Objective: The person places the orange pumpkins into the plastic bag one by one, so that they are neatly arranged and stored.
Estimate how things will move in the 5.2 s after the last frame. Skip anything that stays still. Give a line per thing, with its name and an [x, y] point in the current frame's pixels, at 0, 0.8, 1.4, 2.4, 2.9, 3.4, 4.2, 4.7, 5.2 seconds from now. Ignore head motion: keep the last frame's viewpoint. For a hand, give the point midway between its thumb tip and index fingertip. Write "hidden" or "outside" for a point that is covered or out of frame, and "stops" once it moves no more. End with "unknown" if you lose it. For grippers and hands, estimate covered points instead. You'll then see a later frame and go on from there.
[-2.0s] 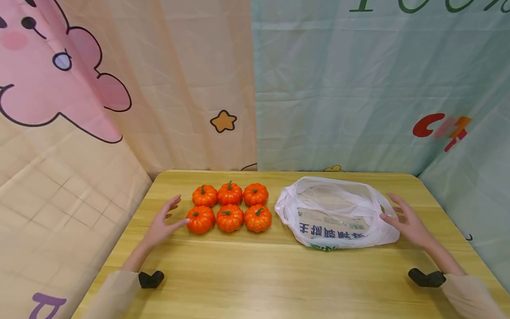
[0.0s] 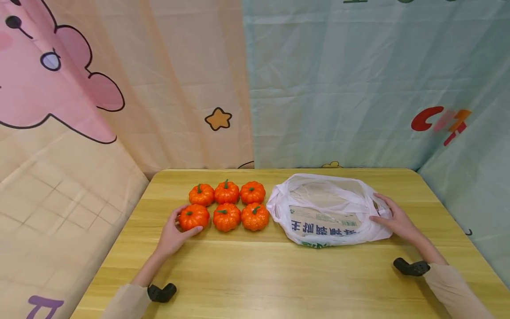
small orange pumpkin: [194, 218] [226, 202] [275, 194] [322, 194] [339, 195] [343, 196] [347, 194] stops
left hand: [190, 217] [225, 200] [274, 192] [322, 191] [340, 193] [346, 194] stops

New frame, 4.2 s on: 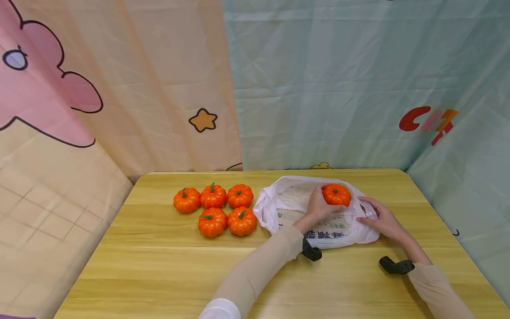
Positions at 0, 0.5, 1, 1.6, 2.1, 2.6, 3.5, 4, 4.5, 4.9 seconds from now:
left hand: [336, 195] [336, 194] [334, 195] [319, 188] [297, 185] [265, 179] [206, 188] [183, 192] stops

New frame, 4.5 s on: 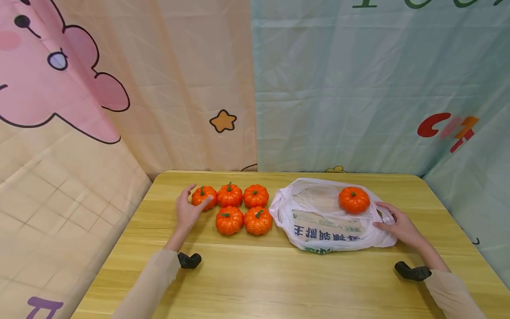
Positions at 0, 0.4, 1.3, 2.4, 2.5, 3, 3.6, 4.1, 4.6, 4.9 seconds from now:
small orange pumpkin: [205, 197] [204, 197] [204, 198] [203, 200] [204, 200] [218, 196] [242, 197] [265, 195] [289, 208] [302, 210]
left hand: [201, 192] [202, 194] [201, 197] [200, 199] [202, 199] [216, 195] [241, 196] [264, 195] [288, 206] [301, 209]

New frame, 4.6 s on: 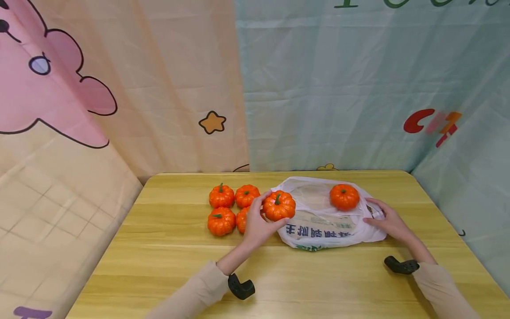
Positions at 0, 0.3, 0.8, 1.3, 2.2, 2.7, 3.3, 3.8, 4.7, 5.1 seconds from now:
small orange pumpkin: [279, 206] [291, 209] [307, 206] [313, 200] [316, 192] stops
left hand: [278, 205] [291, 208] [307, 204] [313, 198] [316, 191] [317, 193] [314, 195] [314, 195] [313, 196] [306, 195]

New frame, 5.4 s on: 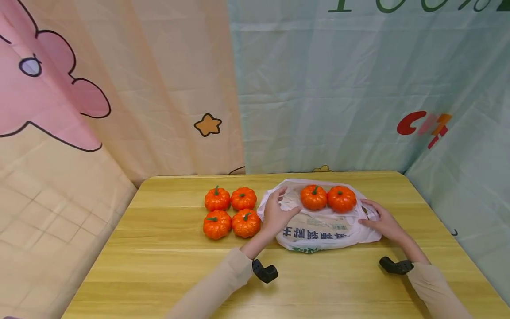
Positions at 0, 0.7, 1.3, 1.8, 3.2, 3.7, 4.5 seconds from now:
left hand: [292, 197] [264, 200] [232, 207] [211, 213] [216, 219] [215, 223] [216, 219]

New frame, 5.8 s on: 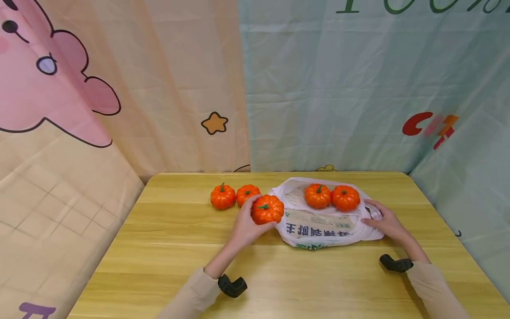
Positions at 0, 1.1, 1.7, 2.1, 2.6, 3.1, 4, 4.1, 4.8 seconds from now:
small orange pumpkin: [268, 210] [296, 195] [297, 192] [296, 194] stops
left hand: [268, 209] [297, 194] [296, 191] [295, 193] [293, 194] stops

